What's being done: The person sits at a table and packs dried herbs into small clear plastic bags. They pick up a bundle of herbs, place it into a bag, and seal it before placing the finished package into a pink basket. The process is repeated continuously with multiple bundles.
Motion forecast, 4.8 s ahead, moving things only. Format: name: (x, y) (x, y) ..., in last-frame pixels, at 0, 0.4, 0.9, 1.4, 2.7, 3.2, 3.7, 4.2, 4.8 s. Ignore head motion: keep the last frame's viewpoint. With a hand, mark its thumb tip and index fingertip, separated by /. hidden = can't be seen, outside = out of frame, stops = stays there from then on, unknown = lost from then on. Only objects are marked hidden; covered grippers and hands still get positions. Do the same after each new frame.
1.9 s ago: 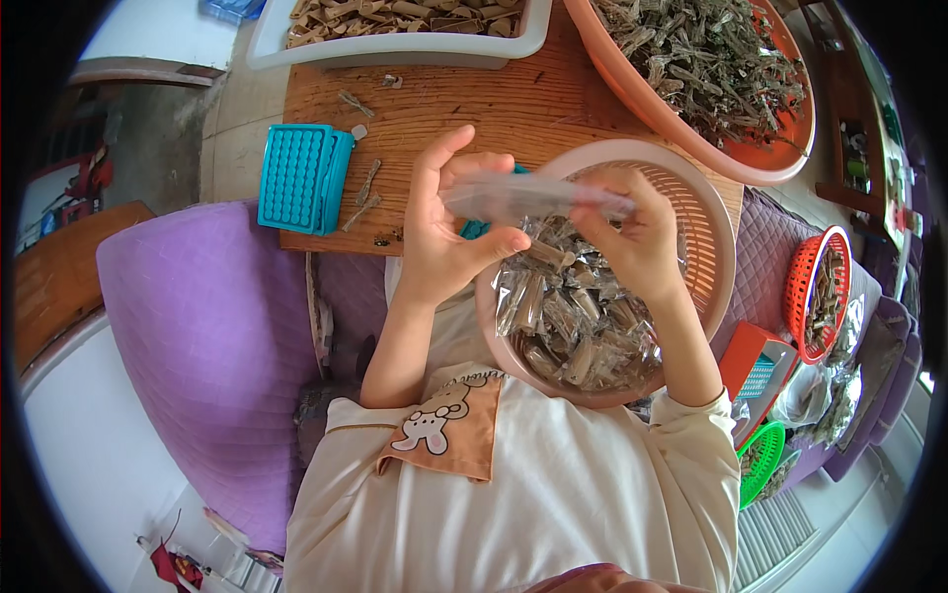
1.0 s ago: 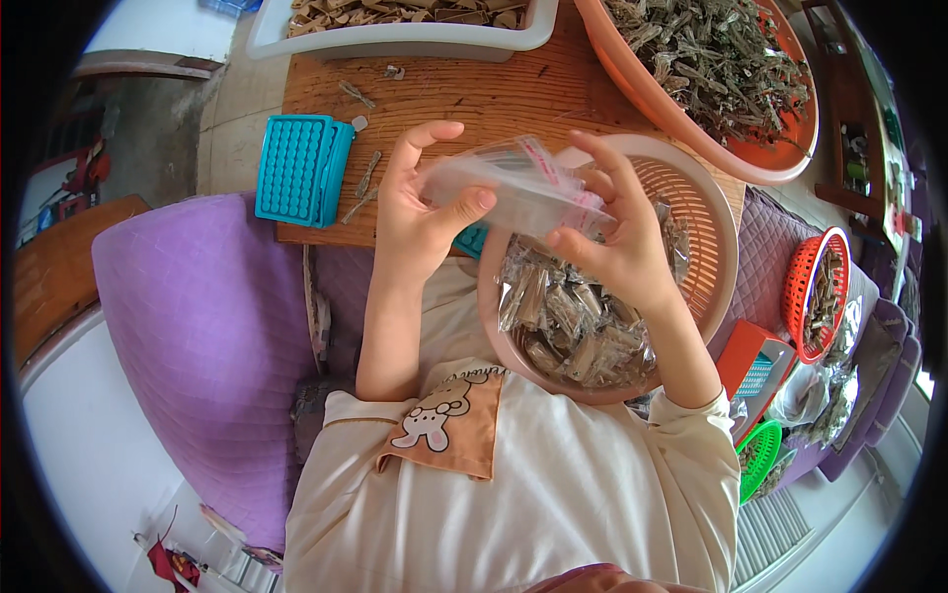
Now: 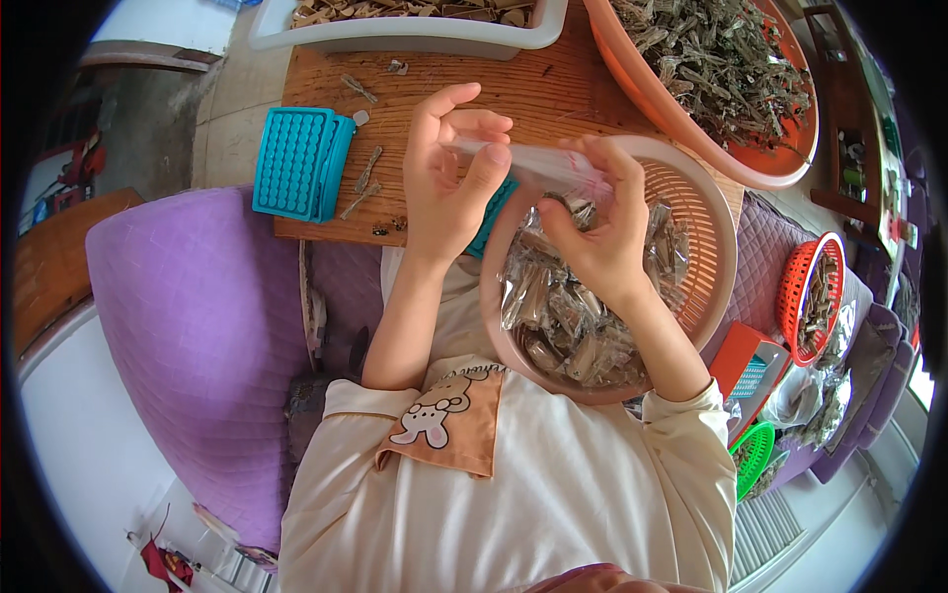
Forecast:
stack of clear plastic bags: (533, 166) (532, 167) (539, 165) (549, 166) (474, 105) stops
small clear plastic bag: hidden hidden hidden hidden hidden (488, 149) (446, 142) (386, 152) (500, 219)
brown tube with twine bundle: hidden hidden hidden hidden (609, 230) (671, 193) (623, 202) (615, 191) (548, 260)
left hand: (505, 147)/(475, 87) (506, 125)/(496, 96) (520, 129)/(506, 100) (531, 134)/(525, 113) (465, 120)/(463, 113) (482, 175)/(449, 115) (456, 168)/(390, 93) (393, 173)/(348, 115) (506, 251)/(494, 134)
right hand: (546, 201)/(583, 139) (553, 197)/(581, 141) (558, 192)/(594, 138) (567, 181)/(608, 129) (622, 245)/(627, 217) (682, 211)/(663, 174) (608, 219)/(618, 178) (613, 207)/(617, 166) (566, 267)/(532, 236)

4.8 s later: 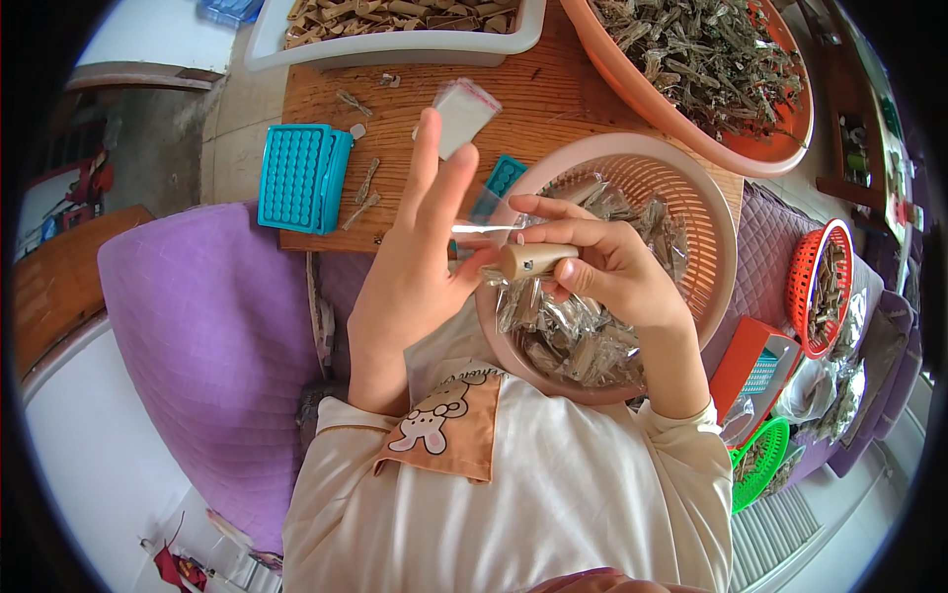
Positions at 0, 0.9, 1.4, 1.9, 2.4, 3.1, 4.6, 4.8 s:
small clear plastic bag: (486, 222) (505, 183) (530, 227) (535, 232) (538, 237) (566, 231) (577, 260) (583, 272)
brown tube with twine bundle: (536, 261) (593, 238) (595, 201) (564, 218) (544, 235) (566, 238) (581, 264) (585, 278)
left hand: (497, 254)/(470, 140) (491, 211)/(480, 181) (503, 245)/(498, 203) (536, 263)/(528, 212) (547, 261)/(539, 205) (548, 229)/(544, 180) (449, 171)/(454, 151) (560, 237)/(574, 214)
right hand: (555, 267)/(520, 238) (596, 267)/(586, 217) (609, 217)/(613, 187) (589, 229)/(578, 207) (561, 249)/(561, 218) (588, 230)/(608, 173) (597, 246)/(582, 230) (587, 245)/(575, 214)

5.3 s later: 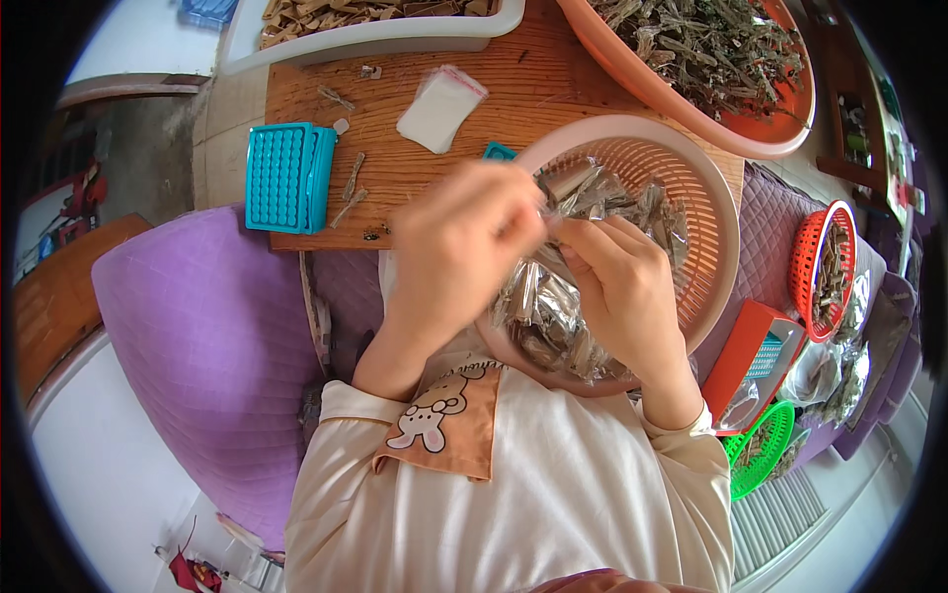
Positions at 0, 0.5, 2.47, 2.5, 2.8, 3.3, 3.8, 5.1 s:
small clear plastic bag: (554, 259) (589, 266) hidden hidden hidden hidden hidden hidden
brown tube with twine bundle: (560, 264) (589, 269) hidden hidden hidden hidden hidden hidden
brown tube with twine bundle: hidden hidden hidden hidden hidden (624, 223) (620, 273) (610, 232)
left hand: (492, 181)/(501, 170) (552, 229)/(550, 222) (512, 261)/(500, 237) (521, 264)/(511, 243) (537, 266)/(533, 258) (542, 269)/(537, 250) (606, 294)/(601, 228) (442, 113)/(437, 94)
right hand: (569, 256)/(561, 234) (633, 225)/(584, 206) (634, 265)/(641, 250) (615, 263)/(622, 250) (563, 251)/(573, 240) (648, 239)/(645, 222) (648, 268)/(627, 248) (640, 242)/(628, 236)

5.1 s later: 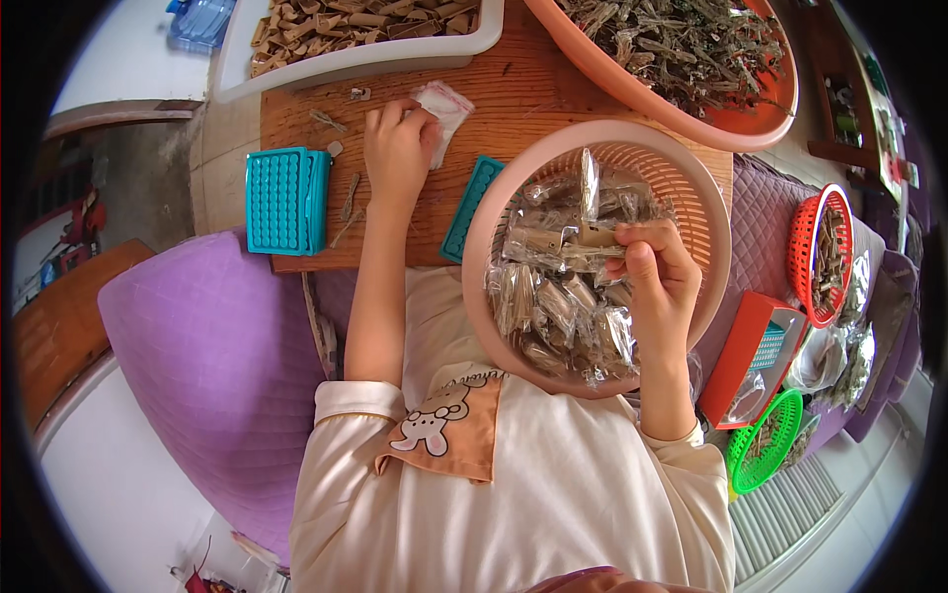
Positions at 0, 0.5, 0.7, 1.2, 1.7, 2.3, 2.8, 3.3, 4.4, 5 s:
small clear plastic bag: hidden (432, 127) (441, 135) (515, 217) (531, 227) (505, 256) (528, 250) (543, 248) (577, 311) (630, 355)
brown tube with twine bundle: (600, 237) (604, 230) (638, 204) (565, 192) (586, 188) (544, 245) (546, 244) (557, 236) (577, 317) (635, 361)
left hand: (433, 129)/(427, 111) (429, 126)/(420, 117) (442, 147)/(435, 133) (495, 271)/(496, 216) (505, 280)/(509, 220) (534, 283)/(531, 215) (557, 268)/(549, 205) (569, 246)/(552, 190) (555, 304)/(542, 264) (477, 292)/(467, 278)
right hand: (629, 244)/(618, 240) (631, 239)/(621, 230) (650, 233)/(652, 213) (594, 223)/(605, 195) (616, 222)/(616, 197) (586, 258)/(561, 233) (578, 242)/(569, 206) (579, 236)/(556, 200) (611, 303)/(587, 287) (653, 341)/(656, 353)

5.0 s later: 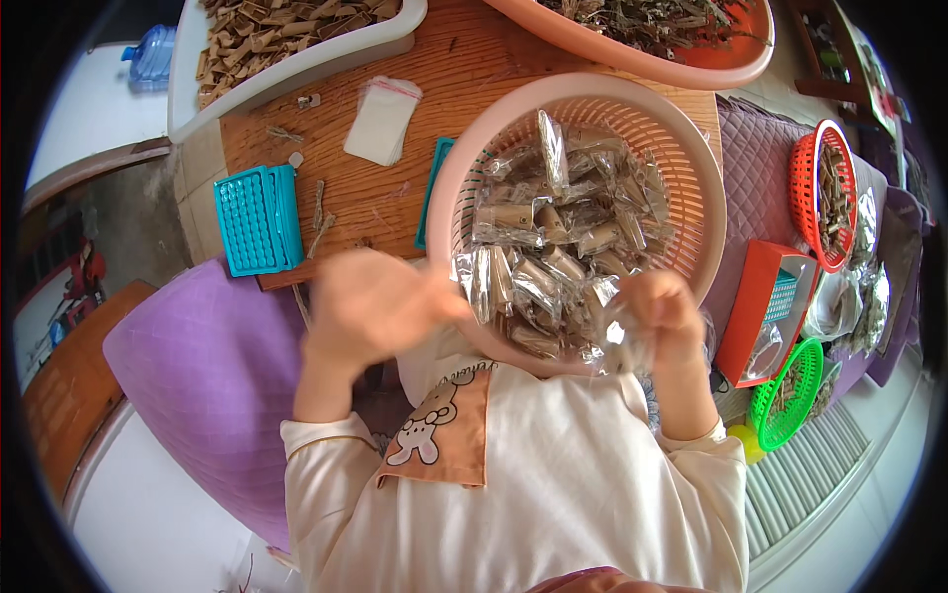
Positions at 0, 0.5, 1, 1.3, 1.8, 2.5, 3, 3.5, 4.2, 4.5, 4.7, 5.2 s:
pink basket of packets: (576, 224) (576, 224) (576, 224) (575, 216) (559, 210) (565, 216) stops
left hand: (446, 285)/(432, 273) (106, 202)/(116, 172) (515, 345)/(539, 293) (611, 359)/(640, 336) (558, 236)/(583, 225) (516, 284)/(521, 254) (487, 229)/(540, 161) (486, 254)/(549, 159) (518, 230)/(537, 202) (517, 228)/(546, 189) (503, 218)/(531, 193) (513, 214)/(534, 207)
right hand: (648, 311)/(654, 323) (634, 270)/(635, 223) (675, 286)/(685, 230) (671, 245)/(674, 207) (622, 203)/(629, 179) (620, 251)/(641, 207) (562, 271)/(554, 250) (597, 268)/(588, 261) (632, 221)/(635, 212) (637, 214)/(634, 203) stops

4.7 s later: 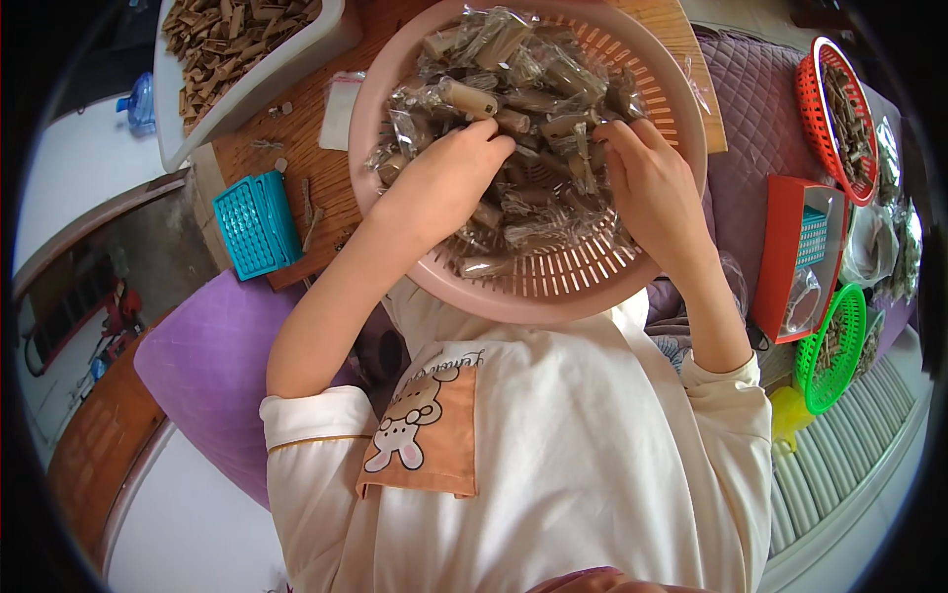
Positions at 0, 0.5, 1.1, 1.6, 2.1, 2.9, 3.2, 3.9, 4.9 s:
bunch of brown tubes with twine: hidden hidden hidden hidden (694, 129) (335, 97) (330, 107) (341, 107) (448, 139)
left hand: (479, 181)/(503, 150) (491, 175)/(514, 165) (536, 179)/(547, 173) (552, 187)/(556, 177) (530, 188)/(540, 159) (298, 83)/(335, 63) (295, 87)/(327, 70) (303, 89)/(339, 76) (415, 111)/(447, 96)
right hand: (613, 151)/(609, 137) (607, 147)/(603, 136) (605, 146)/(598, 136) (612, 140)/(600, 132) (726, 119)/(701, 86) (529, 139)/(547, 148) (533, 251)/(549, 249) (436, 177)/(449, 167) (543, 278)/(573, 260)

